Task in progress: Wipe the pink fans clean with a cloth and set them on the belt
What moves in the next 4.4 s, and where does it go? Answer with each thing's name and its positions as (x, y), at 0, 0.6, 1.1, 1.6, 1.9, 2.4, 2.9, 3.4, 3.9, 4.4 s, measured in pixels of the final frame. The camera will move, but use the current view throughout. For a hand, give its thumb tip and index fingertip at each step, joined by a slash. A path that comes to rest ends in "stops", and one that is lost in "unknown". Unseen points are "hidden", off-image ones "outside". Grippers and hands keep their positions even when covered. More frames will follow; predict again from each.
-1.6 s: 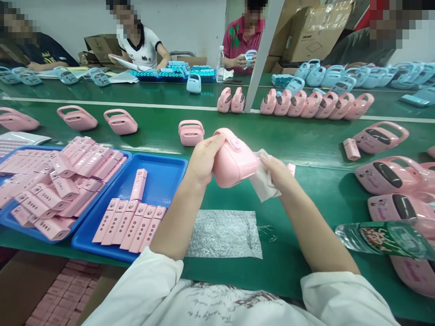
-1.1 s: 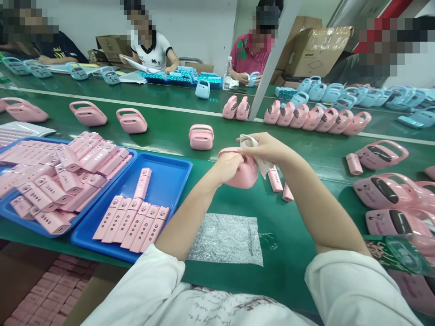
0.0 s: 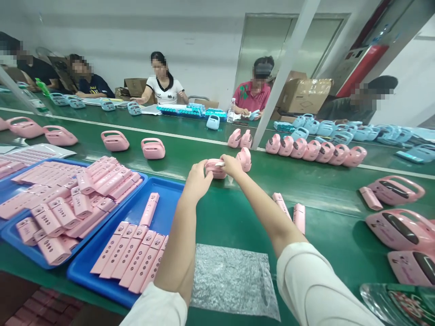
white wiping cloth: (220, 164) (282, 215) (264, 178) (246, 219) (240, 197) (266, 208) (266, 214) (274, 221) (313, 207) (333, 199)
pink fan with handle: (215, 168) (228, 207) (229, 206) (228, 206) (229, 208) (241, 218) (253, 248) (253, 246) (290, 205) (309, 203)
small pink stick microphone: (281, 205) (277, 199) (258, 175) (278, 184) stops
left hand: (208, 172)/(207, 160) (220, 196)/(233, 198) (220, 191)/(233, 187) (221, 191)/(225, 195) (222, 191)/(227, 196) (251, 198)/(253, 195) (266, 222)/(276, 214) (277, 222)/(275, 219) (265, 187)/(260, 173) (300, 222)/(278, 180)
right hand: (215, 165)/(218, 162) (269, 203)/(274, 196) (263, 169)/(266, 172) (237, 220)/(229, 211) (236, 203)/(231, 210) (275, 200)/(256, 197) (268, 253)/(238, 214) (272, 257)/(245, 213) (301, 209)/(281, 191) (301, 218)/(296, 182)

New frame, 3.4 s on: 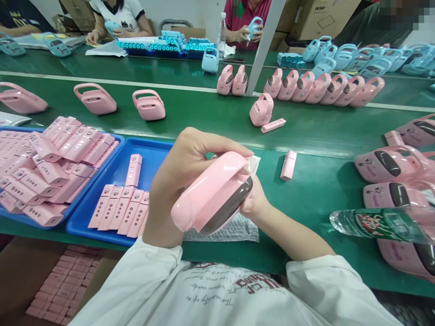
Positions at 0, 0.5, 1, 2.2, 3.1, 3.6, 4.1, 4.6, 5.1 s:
white wiping cloth: (253, 166) (303, 145) (331, 130) (300, 137) (249, 164) (302, 148) (302, 136) (274, 138) (274, 120)
pink fan with handle: (214, 195) hidden hidden hidden hidden hidden hidden hidden (257, 126)
left hand: (253, 165)/(252, 163) (242, 125)/(241, 111) (282, 164)/(262, 116) (275, 173)/(252, 115) (225, 126)/(259, 138) (226, 129)/(245, 131) (277, 172)/(264, 122) (262, 182)/(261, 127) (217, 130)/(212, 112)
right hand: (244, 203)/(223, 162) (287, 148)/(267, 133) (284, 158)/(287, 116) (288, 158)/(279, 132) (238, 180)/(226, 176) (294, 164)/(292, 126) (288, 154)/(270, 120) (270, 134)/(252, 134) (257, 122)/(261, 120)

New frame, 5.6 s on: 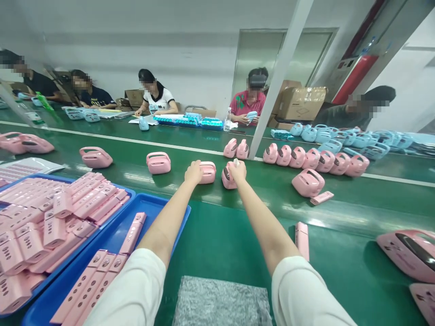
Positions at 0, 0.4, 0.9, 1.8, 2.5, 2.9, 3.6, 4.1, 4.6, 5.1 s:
white wiping cloth: (236, 163) (238, 168) (289, 234) (258, 203) (261, 267) (279, 234) (252, 210) (354, 254) (356, 237) (386, 269)
pink fan with handle: (230, 176) (236, 179) (259, 190) stops
pink fan with handle: (205, 172) (213, 179) (234, 214) (245, 243) hidden hidden hidden hidden hidden hidden
small pink stick microphone: (302, 241) (302, 241) (302, 241) (264, 187) (333, 228) stops
left hand: (203, 170)/(200, 162) (208, 171)/(204, 169) (209, 193)/(219, 189) (225, 214)/(237, 213) (243, 205)/(242, 198) (264, 234)/(268, 220) (264, 221)/(256, 202) (319, 289)/(278, 205) (300, 283)/(271, 200) (307, 287)/(297, 213)
right hand: (230, 163)/(233, 161) (231, 170)/(233, 168) (271, 215)/(273, 208) (257, 193)/(250, 197) (258, 274)/(250, 238) (287, 225)/(254, 211) (303, 238)/(265, 211) (325, 254)/(312, 217) (345, 244)/(308, 217) (344, 247)/(327, 251)

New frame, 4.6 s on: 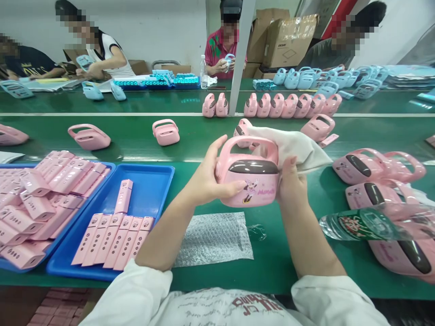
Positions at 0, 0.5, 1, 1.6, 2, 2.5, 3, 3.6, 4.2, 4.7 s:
white wiping cloth: (296, 149) (311, 164) (247, 165) (235, 168) (256, 156) (252, 172) (248, 184) (256, 163) (251, 170) (248, 174)
pink fan with handle: (247, 172) (259, 175) (239, 161) (237, 148) (233, 149) (239, 149) (238, 159) (230, 158) (241, 167) (235, 175)
left hand: (248, 188)/(232, 136) (261, 196)/(250, 139) (246, 172)/(232, 136) (222, 144)/(237, 148) (215, 149)/(236, 151) (214, 144)/(236, 154) (228, 147)/(230, 140) (212, 141)/(217, 135) (251, 186)/(247, 179) (199, 119)/(194, 115)
right hand: (286, 155)/(264, 145) (284, 157)/(277, 167) (243, 175)/(239, 151) (240, 183)/(226, 166) (251, 174)/(259, 144) unknown

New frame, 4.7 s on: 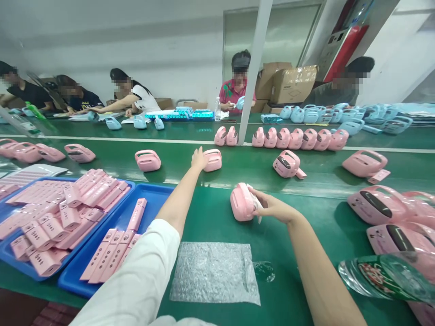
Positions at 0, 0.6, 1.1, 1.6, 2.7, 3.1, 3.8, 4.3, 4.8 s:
white wiping cloth: (256, 203) (260, 184) (239, 194) hidden (251, 225) (259, 194) (270, 200) (292, 201) (280, 198)
pink fan with handle: (242, 202) (244, 214) stops
pink fan with handle: (212, 160) (225, 191) (223, 211) (212, 217) (247, 192) (245, 194) (239, 189) (267, 188) (256, 195)
left hand: (212, 149)/(208, 145) (224, 169)/(223, 166) (230, 183)/(221, 177) (224, 190)/(217, 183) (259, 229)/(243, 171) (261, 218)/(240, 174) (222, 175)/(236, 174) (241, 180)/(248, 175) (239, 177)/(252, 180)
right hand: (252, 213)/(244, 188) (263, 191)/(259, 182) (236, 223)/(230, 193) unknown

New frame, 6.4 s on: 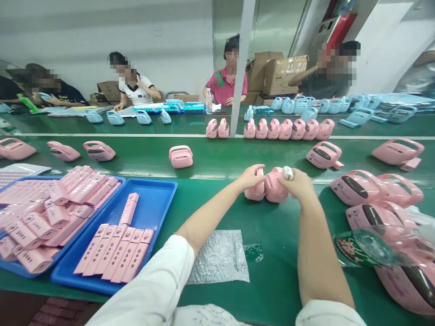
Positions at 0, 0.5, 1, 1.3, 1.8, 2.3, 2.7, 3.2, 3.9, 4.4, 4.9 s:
white wiping cloth: (287, 173) (300, 173) (269, 171) (238, 175) (248, 190) (227, 202) (254, 180) (252, 174) (267, 186) (272, 197) (270, 202)
pink fan with handle: (181, 157) (181, 157) (205, 163) (212, 191) (198, 193) (207, 198) (242, 176) (240, 176) (237, 181) (232, 185) (225, 190)
left hand: (265, 178)/(265, 166) (216, 148)/(210, 141) (199, 155)/(199, 153) (225, 170)/(224, 164) (216, 177)/(210, 155) (211, 170)/(210, 168) (233, 192)/(230, 159) (233, 187)/(237, 166) (238, 215)/(238, 168) unknown
right hand: (278, 179)/(280, 174) (289, 168)/(294, 177) (266, 165)/(264, 166) (226, 198)/(225, 177) (250, 174)/(230, 174) (226, 195)/(213, 189) (237, 182)/(242, 163) (245, 187)/(238, 164) (257, 201)/(269, 175) (267, 199)/(259, 173) (256, 230)/(265, 190)

